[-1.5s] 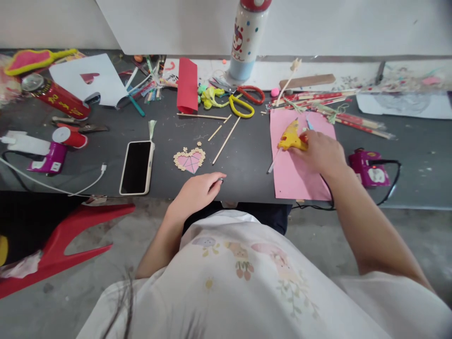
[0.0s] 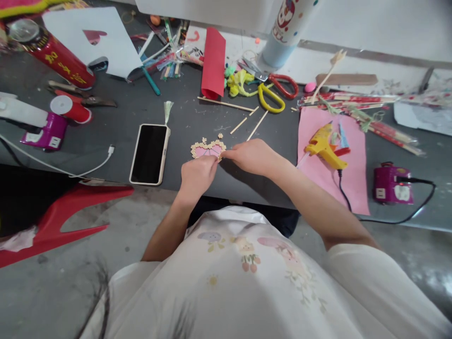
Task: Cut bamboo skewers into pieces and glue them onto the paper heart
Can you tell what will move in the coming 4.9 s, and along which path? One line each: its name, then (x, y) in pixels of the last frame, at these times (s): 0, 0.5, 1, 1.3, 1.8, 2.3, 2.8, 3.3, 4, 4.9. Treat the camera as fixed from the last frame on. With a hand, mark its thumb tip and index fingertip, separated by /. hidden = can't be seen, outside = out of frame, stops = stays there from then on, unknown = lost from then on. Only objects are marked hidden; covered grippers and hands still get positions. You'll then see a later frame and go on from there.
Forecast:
left hand: (218, 161)/(215, 164) (218, 161)/(215, 163) (218, 160)/(215, 161) (218, 161)/(215, 161) (217, 161)/(214, 161) (212, 163)/(211, 163) (209, 167)/(210, 166) (210, 167)/(211, 166) (236, 151)/(234, 151) (261, 114)/(257, 114)
right hand: (234, 157)/(224, 157) (236, 156)/(224, 156) (234, 157)/(224, 157) (234, 156)/(224, 156) (233, 157)/(223, 157) (232, 156)/(224, 155) (232, 161)/(222, 161) (233, 160)/(226, 160) (254, 153)/(254, 152) (286, 139)/(285, 141)

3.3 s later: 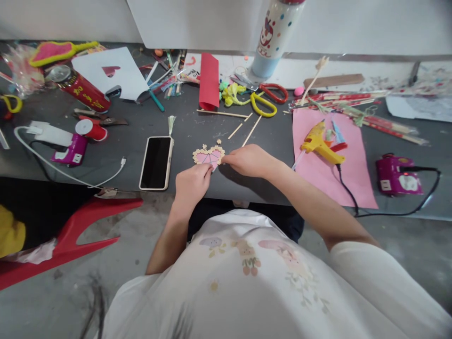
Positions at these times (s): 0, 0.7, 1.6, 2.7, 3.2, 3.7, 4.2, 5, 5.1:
yellow hot glue gun: (318, 142) (318, 142) (318, 142) (318, 142) (318, 142) (312, 138) (314, 142) (340, 136) (348, 135)
long bamboo skewer: (222, 113) (222, 113) (224, 110) (238, 114) (240, 124) (245, 138) (244, 137) (241, 158) (239, 158)
left hand: (211, 170)/(212, 169) (234, 153)/(232, 154) (255, 119)/(251, 120) (258, 113)/(256, 114) (260, 123)/(259, 125) (263, 137)/(262, 139) (261, 136)/(262, 138) (265, 155)/(265, 156) (263, 155)/(264, 154)
right hand: (232, 162)/(226, 163) (251, 154)/(251, 153) (278, 138)/(278, 140) (277, 122)/(275, 120) (280, 126)/(273, 127) (317, 136)/(317, 129) (321, 152)/(335, 141) (340, 147)/(338, 138) (346, 148)/(338, 140)

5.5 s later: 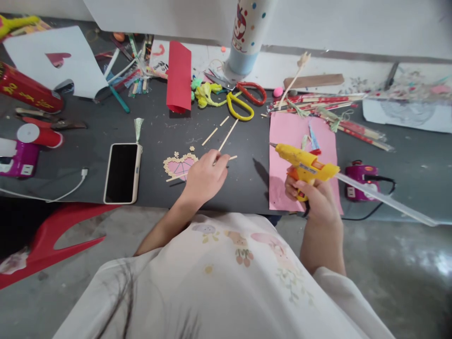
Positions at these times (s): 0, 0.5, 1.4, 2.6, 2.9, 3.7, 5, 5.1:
yellow hot glue gun: (305, 164) (285, 158) hidden hidden hidden (306, 150) stops
scissors with yellow and red handles: (234, 95) (234, 95) (234, 95) (232, 95) (234, 90) (275, 160) (258, 183) (258, 183)
long bamboo skewer: (201, 169) (206, 173) (213, 174) (173, 170) (176, 166) (206, 146) (224, 157) (224, 157)
left hand: (221, 166)/(227, 159) (233, 171)/(233, 167) (239, 176)/(242, 172) (202, 163)/(205, 158) (203, 160)/(206, 156) (232, 133)/(233, 130) (246, 153)/(248, 151) (245, 154)/(249, 152)
right hand: (294, 180)/(289, 172) (268, 178)/(269, 166) unknown

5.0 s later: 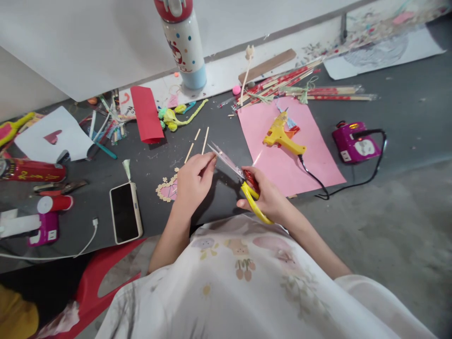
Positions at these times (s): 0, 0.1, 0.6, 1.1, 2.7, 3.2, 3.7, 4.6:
scissors with yellow and red handles: (244, 182) (244, 182) (245, 183) (243, 183) hidden hidden (242, 191) (244, 182)
long bamboo skewer: (197, 172) (197, 172) (198, 173) (199, 173) hidden hidden (184, 163) (214, 169)
left hand: (215, 162)/(219, 158) (214, 162)/(219, 158) (214, 162)/(220, 160) (215, 161)/(218, 164) (280, 180)/(276, 177) (280, 181)/(275, 183) (234, 163)/(237, 160) (213, 170)/(217, 178)
right hand: (236, 203)/(241, 171) (236, 203)/(241, 172) (237, 195)/(240, 172) (235, 192)/(239, 173) unknown

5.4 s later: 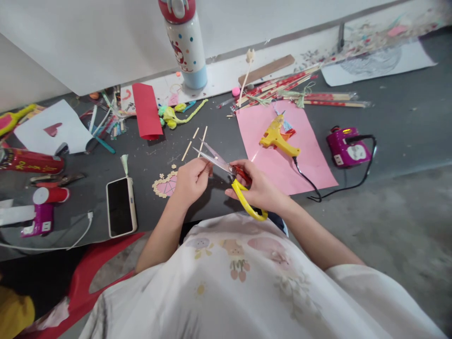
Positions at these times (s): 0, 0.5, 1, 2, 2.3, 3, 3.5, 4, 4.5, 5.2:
scissors with yellow and red handles: (234, 176) (234, 175) (234, 174) (234, 173) (233, 173) (231, 175) (231, 174) (231, 174) (229, 170) (226, 171)
right hand: (226, 195)/(230, 168) (227, 192)/(230, 165) (229, 192)/(230, 164) (226, 190)/(231, 164) (231, 189)/(228, 164) (233, 191)/(228, 167) (234, 191)/(228, 168) (232, 189)/(228, 167) (230, 185)/(225, 164) (226, 186)/(223, 165)

